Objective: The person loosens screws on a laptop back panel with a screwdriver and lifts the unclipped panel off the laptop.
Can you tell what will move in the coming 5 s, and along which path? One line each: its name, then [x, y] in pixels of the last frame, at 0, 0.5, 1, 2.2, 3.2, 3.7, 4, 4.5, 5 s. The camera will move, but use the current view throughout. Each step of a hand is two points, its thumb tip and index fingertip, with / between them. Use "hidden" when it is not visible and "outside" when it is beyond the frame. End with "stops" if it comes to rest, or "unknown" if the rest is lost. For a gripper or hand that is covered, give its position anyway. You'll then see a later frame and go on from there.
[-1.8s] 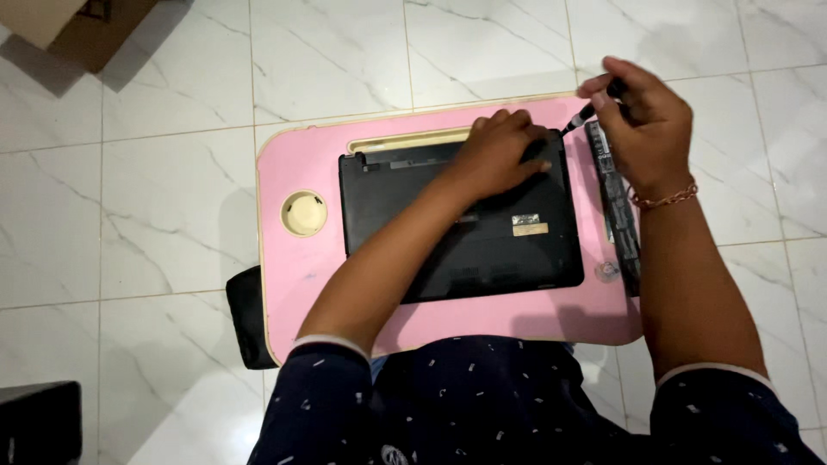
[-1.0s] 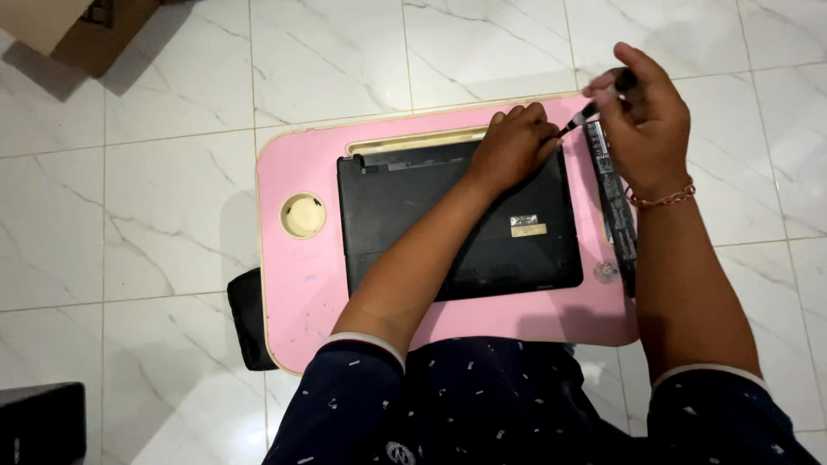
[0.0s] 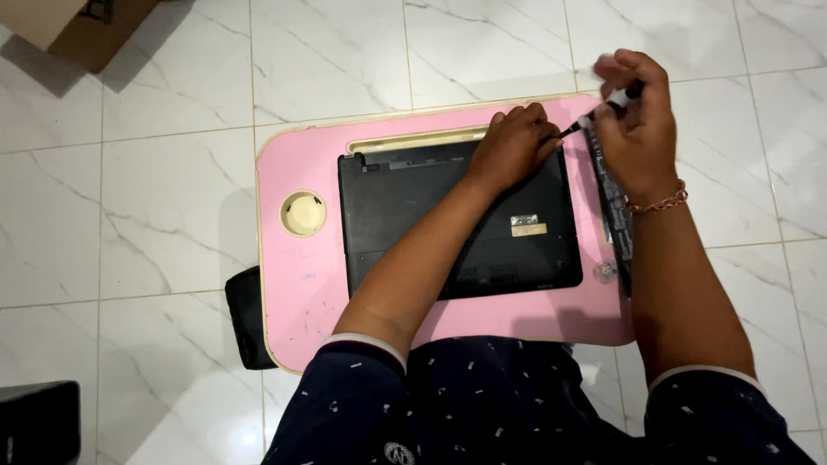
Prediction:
black and silver screwdriver: [601, 111] [600, 111] [595, 109] [688, 130] [616, 197] [619, 299] [619, 299] [461, 252] [356, 244]
left hand: [560, 144]/[556, 139] [561, 144]/[555, 141] [562, 144]/[555, 142] [512, 112]/[503, 115] [333, 237]/[318, 216] [415, 305]/[401, 261] [416, 304]/[401, 264] [381, 289]/[342, 260] [351, 279]/[355, 258]
right hand: [604, 106]/[617, 58] [600, 92]/[614, 69] [589, 105]/[610, 67] [688, 124]/[766, 86] [604, 221]/[611, 154] [513, 293]/[519, 244] [515, 294]/[519, 254] [454, 269]/[438, 245] [354, 254]/[334, 226]

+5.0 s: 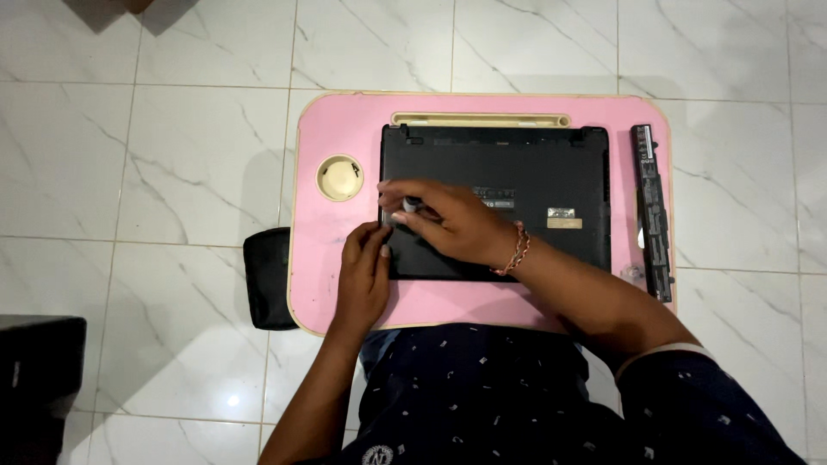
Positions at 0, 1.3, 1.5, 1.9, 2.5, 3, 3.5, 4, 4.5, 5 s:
black and silver screwdriver: [408, 207] [397, 236] [396, 232] [400, 223] [401, 232] [395, 225] [397, 225] [402, 228] stops
left hand: [383, 248]/[389, 227] [400, 249]/[391, 226] [396, 242]/[392, 226] stops
right hand: [399, 219]/[385, 188] [387, 245]/[359, 219] [388, 245]/[362, 226] [381, 240]/[363, 224] [391, 232]/[355, 226] [384, 232]/[357, 218] [377, 240]/[358, 214] [392, 232]/[365, 218] [383, 228]/[367, 210] [393, 225]/[367, 211]

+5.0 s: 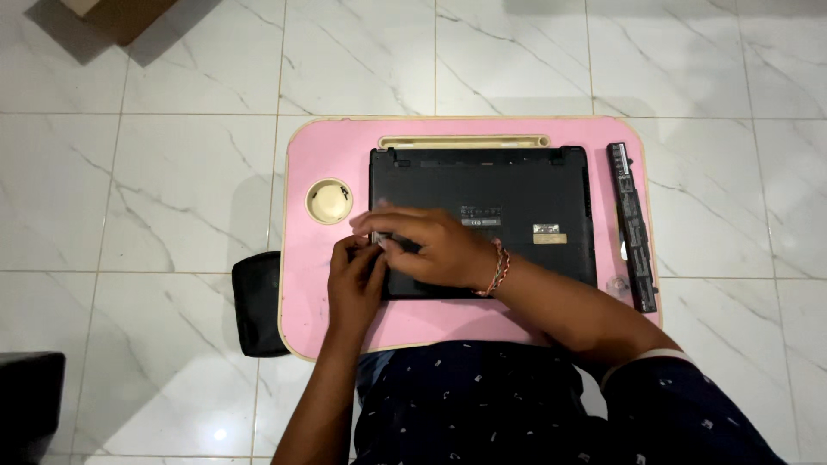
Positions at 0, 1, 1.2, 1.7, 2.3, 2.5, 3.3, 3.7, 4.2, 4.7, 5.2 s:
black and silver screwdriver: [390, 240] [392, 252] [388, 240] [388, 249] [388, 252] [388, 255] [390, 251] [385, 246] [393, 246] [481, 216] [647, 233]
right hand: [380, 244]/[354, 231] [382, 260]/[356, 255] [374, 247]/[355, 233] [368, 260]/[353, 242] [366, 261]/[353, 248] [369, 261]/[350, 244] [372, 253]/[345, 232] [369, 262]/[354, 233] [377, 252]/[358, 224] [471, 221]/[478, 182] [647, 237]/[690, 201]

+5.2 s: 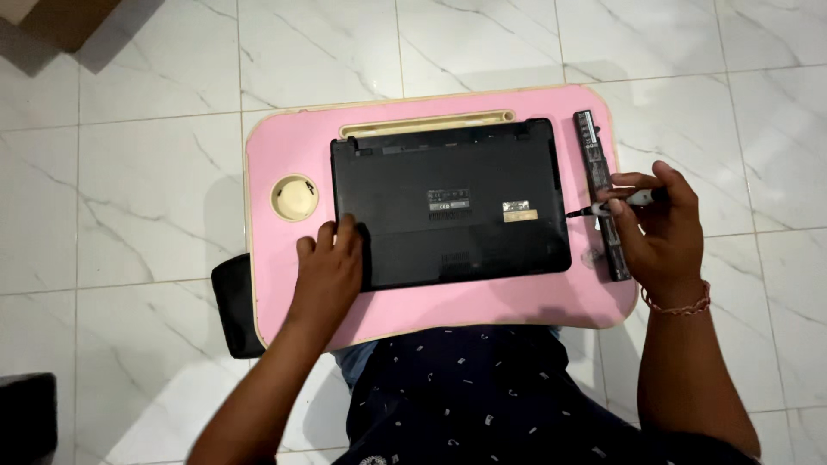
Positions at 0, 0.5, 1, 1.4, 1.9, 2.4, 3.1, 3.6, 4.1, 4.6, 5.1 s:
black and silver screwdriver: [616, 203] [609, 204] [605, 209] [603, 212] [594, 222] [588, 217] [593, 214] [594, 209] [589, 219] [598, 212] [599, 205]
left hand: [349, 252]/[351, 239] [349, 240]/[352, 242] [330, 243]/[319, 236] [302, 254]/[297, 250] [300, 245]/[297, 246] [288, 211]/[285, 206] [285, 207]/[286, 228] [285, 207]/[288, 213] [284, 208]/[287, 209] [284, 209]/[286, 202] [342, 208]/[336, 189]
right hand: [618, 206]/[655, 167] [610, 208]/[645, 174] [606, 211]/[628, 185] [604, 217]/[624, 194] [596, 236]/[606, 215] [583, 223]/[587, 202] [595, 223]/[601, 194] [602, 208]/[606, 190] [602, 229]/[593, 206] [587, 214]/[613, 181] [591, 208]/[619, 170]

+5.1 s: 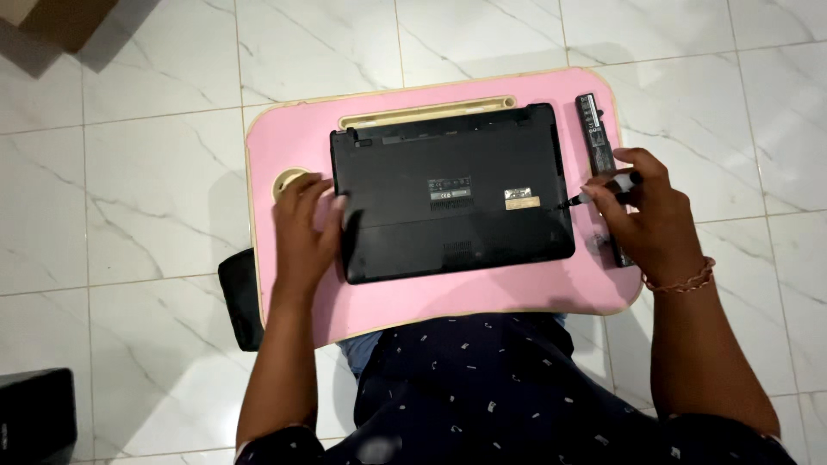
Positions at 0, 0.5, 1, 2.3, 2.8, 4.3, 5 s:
black and silver screwdriver: [600, 191] [600, 198] [596, 201] stops
left hand: [340, 201]/[333, 182] [468, 231]/[470, 203] [469, 233]/[469, 206] [481, 249]/[468, 185] [470, 228]/[457, 184] [475, 281]/[493, 221] [474, 280]/[492, 221]
right hand: [591, 194]/[619, 155] [590, 198]/[598, 188] [596, 202]/[600, 186] [589, 200]/[609, 173] [604, 195]/[594, 182] [607, 197]/[607, 171] [585, 192]/[602, 177]

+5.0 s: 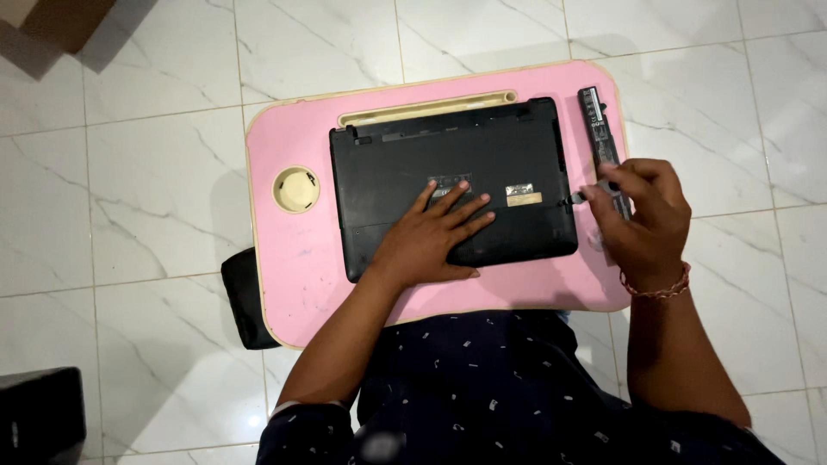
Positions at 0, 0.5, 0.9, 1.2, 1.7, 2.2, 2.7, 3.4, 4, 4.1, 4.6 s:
black and silver screwdriver: [593, 194] [586, 182] [583, 179] [589, 176] [587, 172] [595, 174] [591, 168] [588, 151] [491, 132] [488, 133] [521, 136]
left hand: [476, 274]/[494, 214] [475, 275]/[493, 215] [476, 274]/[494, 215] [477, 274]/[494, 214] [477, 274]/[494, 214] [477, 274]/[494, 214] [477, 273]/[495, 214] [560, 205]/[545, 205] [389, 178]/[386, 161] [333, 169]/[326, 152] [296, 190]/[299, 174]
right hand: [588, 184]/[606, 168] [595, 182]/[590, 148] [577, 172]/[569, 148] [599, 173]/[590, 134] [566, 180]/[584, 129] [596, 173]/[602, 128] [565, 171]/[590, 122] [578, 153]/[602, 86] [479, 98]/[466, 79] [474, 99]/[460, 88] [515, 95]/[504, 86]

